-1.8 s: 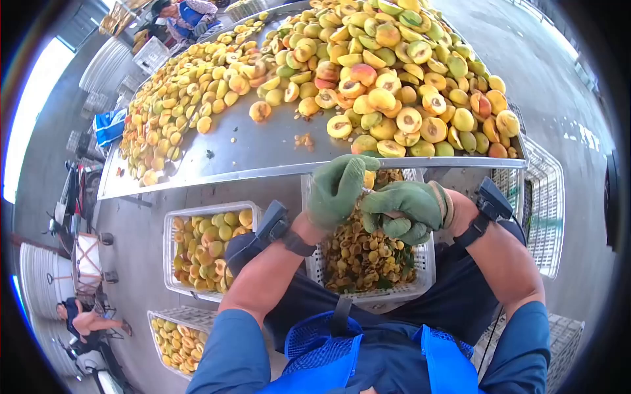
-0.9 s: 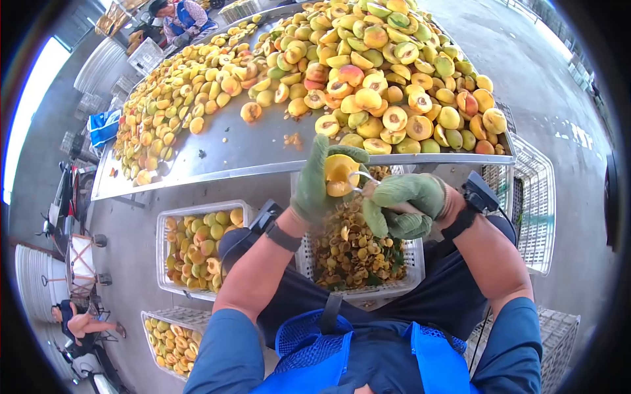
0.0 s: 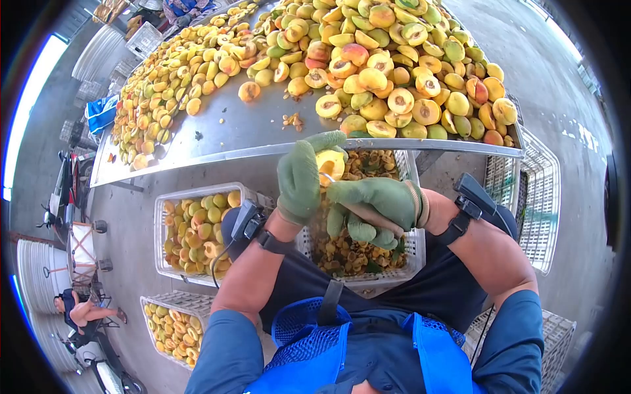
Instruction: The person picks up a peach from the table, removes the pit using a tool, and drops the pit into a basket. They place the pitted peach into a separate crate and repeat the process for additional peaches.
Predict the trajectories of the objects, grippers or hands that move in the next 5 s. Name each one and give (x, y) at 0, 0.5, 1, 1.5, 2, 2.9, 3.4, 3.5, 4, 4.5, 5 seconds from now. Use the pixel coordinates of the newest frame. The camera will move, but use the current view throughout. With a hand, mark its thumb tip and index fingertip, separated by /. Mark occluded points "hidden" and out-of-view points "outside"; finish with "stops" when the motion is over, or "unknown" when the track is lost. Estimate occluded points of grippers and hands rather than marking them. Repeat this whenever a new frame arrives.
metal pitting tool with wooden handle: (345, 194) (352, 166) (359, 162) (372, 194) (351, 206) (345, 128) (360, 139) (360, 142) (349, 147) (350, 155) (353, 149)
yellow peach half: (329, 165) (317, 164) (325, 169) (206, 188) hidden hidden hidden hidden hidden hidden hidden
orange-blushed peach half: (249, 92) (249, 92) (249, 92) (249, 92) (249, 92) (269, 88) (339, 128) (341, 129) (337, 137) stops
left hand: (300, 146)/(336, 138) (277, 143)/(320, 132) (291, 142)/(331, 145) (182, 183)/(198, 173) (197, 116)/(193, 110) (249, 64)/(290, 70) (320, 101)/(354, 113) (321, 101)/(357, 116) (314, 109)/(350, 117) (320, 116)/(347, 123) (321, 115)/(343, 112)
right hand: (335, 188)/(339, 234) (337, 183)/(337, 192) (348, 178)/(348, 166) (380, 215)/(384, 212) (350, 224)/(367, 216) (345, 153)/(352, 143) (357, 150)/(372, 146) (356, 152)/(373, 147) (345, 156)/(359, 153) (346, 169)/(350, 159) (344, 162)/(350, 173)

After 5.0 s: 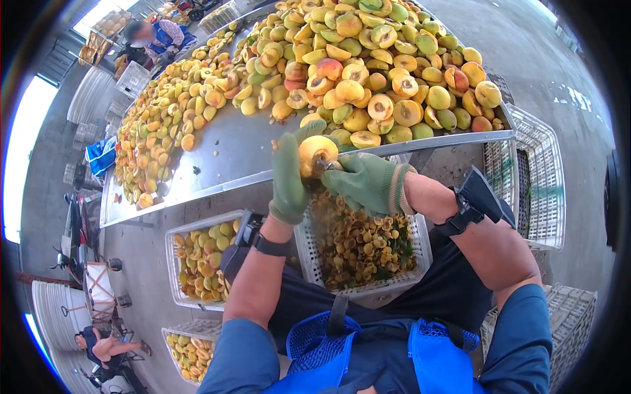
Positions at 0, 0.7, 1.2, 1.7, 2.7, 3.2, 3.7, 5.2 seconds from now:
metal pitting tool with wooden handle: (333, 166) (329, 185) (341, 198) (352, 230) (372, 225) (327, 138) (312, 157) (313, 178)
orange-blushed peach half: (317, 156) (322, 168) (307, 166) (191, 257) hidden hidden hidden hidden
yellow peach half: (264, 98) (264, 98) (264, 98) (264, 98) (263, 110) (273, 134) (297, 155) (311, 163)
left hand: (296, 140)/(320, 132) (302, 153)/(321, 146) (274, 143)/(318, 144) (194, 264)/(177, 251) (272, 115)/(258, 103) (256, 114)/(282, 125) (276, 140)/(298, 131) (288, 153)/(304, 141)
right hand: (326, 180)/(335, 190) (328, 199)/(343, 230) (344, 216)/(361, 230) (353, 248)/(377, 246) (374, 238)/(383, 231) (319, 151)/(324, 164) (311, 176)/(320, 172) (309, 194)/(323, 212)

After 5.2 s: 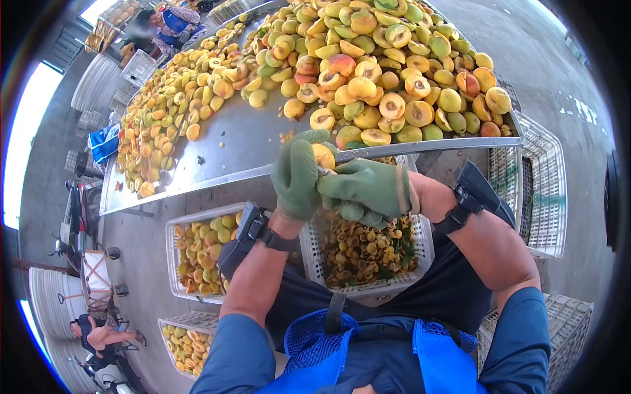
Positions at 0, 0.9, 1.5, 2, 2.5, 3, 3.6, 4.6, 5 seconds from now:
metal pitting tool with wooden handle: (326, 172) (330, 186) (343, 205) (379, 224) (370, 211) (360, 141) (346, 140) (348, 162) (344, 170)
yellow peach half: (322, 158) (326, 168) (317, 172) hidden hidden hidden hidden hidden hidden
yellow peach half: (322, 119) (322, 119) (322, 119) (322, 119) (323, 119) (324, 134) (321, 155) (336, 158) (335, 159)
left hand: (301, 146)/(317, 135) (303, 149)/(332, 151) (294, 144)/(331, 156) (193, 223)/(186, 217) (322, 113)/(308, 97) (326, 128)/(328, 115) (307, 146)/(315, 126) (350, 168)/(341, 140) (319, 144)/(332, 139)
right hand: (322, 189)/(334, 208) (316, 201)/(335, 223) (345, 225)/(355, 219) (380, 239)/(391, 230) (377, 229)/(377, 218) (353, 154)/(359, 169) (338, 161)/(345, 155) (345, 175)/(353, 169) (340, 186)/(348, 181)

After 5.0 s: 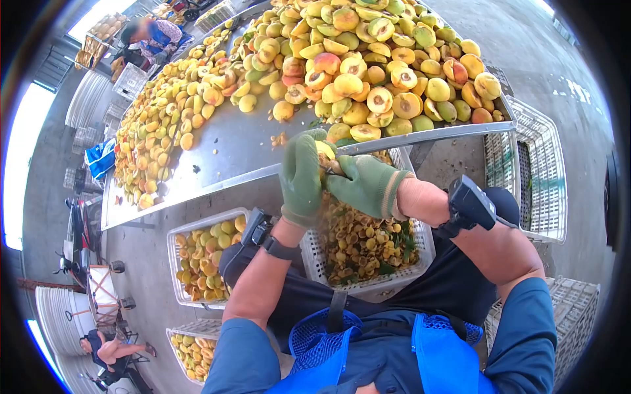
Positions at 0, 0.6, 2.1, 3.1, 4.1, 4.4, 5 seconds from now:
metal pitting tool with wooden handle: (333, 167) (335, 175) hidden (336, 150) (325, 149) (320, 151) (319, 159)
yellow peach half: (324, 158) (327, 162) (226, 201) hidden hidden hidden hidden
pale yellow peach half: hidden hidden hidden (262, 108) (315, 141) stops
left hand: (306, 144)/(319, 138) (306, 153)/(321, 144) (227, 192)/(221, 177) (244, 101)/(266, 102) (316, 141)/(313, 122) (311, 135)/(310, 122) (289, 135)/(304, 123)
right hand: (330, 184)/(338, 178) (332, 191)/(345, 210) (349, 227)/(382, 228) (333, 163)/(344, 161) (321, 166)/(333, 164) (317, 169)/(322, 166) (318, 174)/(325, 177)

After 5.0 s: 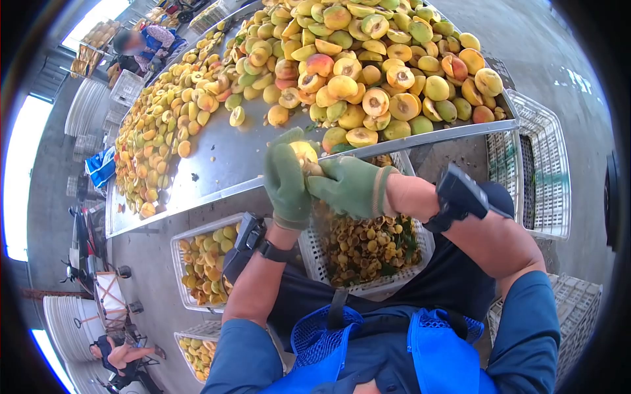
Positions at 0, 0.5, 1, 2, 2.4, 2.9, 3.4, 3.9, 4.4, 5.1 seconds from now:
metal pitting tool with wooden handle: (313, 170) (315, 173) (319, 178) (318, 192) (333, 207) (328, 223) (368, 220) (357, 175) (312, 133) (312, 170)
pale yellow peach half: (305, 156) (308, 158) (311, 163) (315, 175) (312, 181) (296, 180) hidden hidden hidden hidden
greenish-yellow peach half: (237, 116) (237, 116) (237, 116) (237, 116) (237, 116) (237, 116) (237, 116) (244, 126) (255, 141) (288, 175)
left hand: (279, 150)/(296, 134) (288, 150)/(304, 141) (288, 154)/(302, 141) (287, 159)/(322, 150) (270, 166)/(322, 149) (270, 161)/(307, 158) (199, 234)/(190, 234) (242, 108)/(231, 118) (260, 138)/(271, 133) (263, 153)/(299, 147)
right hand: (312, 187)/(320, 188) (308, 189)/(322, 193) (316, 194)/(328, 207) (313, 202)/(324, 234) (325, 195)/(332, 229) (323, 236)/(350, 232) (368, 233)/(380, 221) (359, 179)/(371, 181) (309, 154)/(315, 150) (314, 187)/(328, 178)

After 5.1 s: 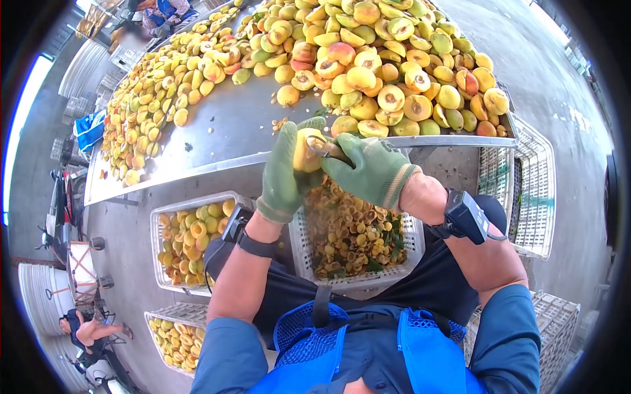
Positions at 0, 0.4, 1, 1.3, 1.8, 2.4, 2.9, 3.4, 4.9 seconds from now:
metal pitting tool with wooden handle: (329, 150) (330, 156) (333, 160) (335, 162) (337, 166) (335, 176) (337, 184) (359, 187) (344, 133)
greenish-yellow peach half: (309, 150) (318, 156) (325, 150) (336, 148) (336, 153) (339, 161) (342, 167) (313, 161) hidden
orange-yellow peach half: (288, 96) (288, 96) (288, 96) (288, 96) (288, 96) (288, 96) (288, 96) (288, 96) (323, 122)
left hand: (285, 123)/(319, 125) (329, 155)/(326, 134) (307, 143)/(318, 137) (312, 134)/(322, 127) (313, 132)/(335, 129) (325, 139)/(340, 144) (344, 159)/(344, 151) (273, 127)/(327, 134) (313, 121)/(328, 98)
right hand: (331, 166)/(343, 160) (330, 170)/(337, 167) (335, 177)/(330, 166) (336, 178)/(339, 168) (335, 182)/(337, 182) (323, 189)/(333, 191) (331, 194)/(344, 223) (361, 199)/(372, 228) (341, 150)/(344, 148)

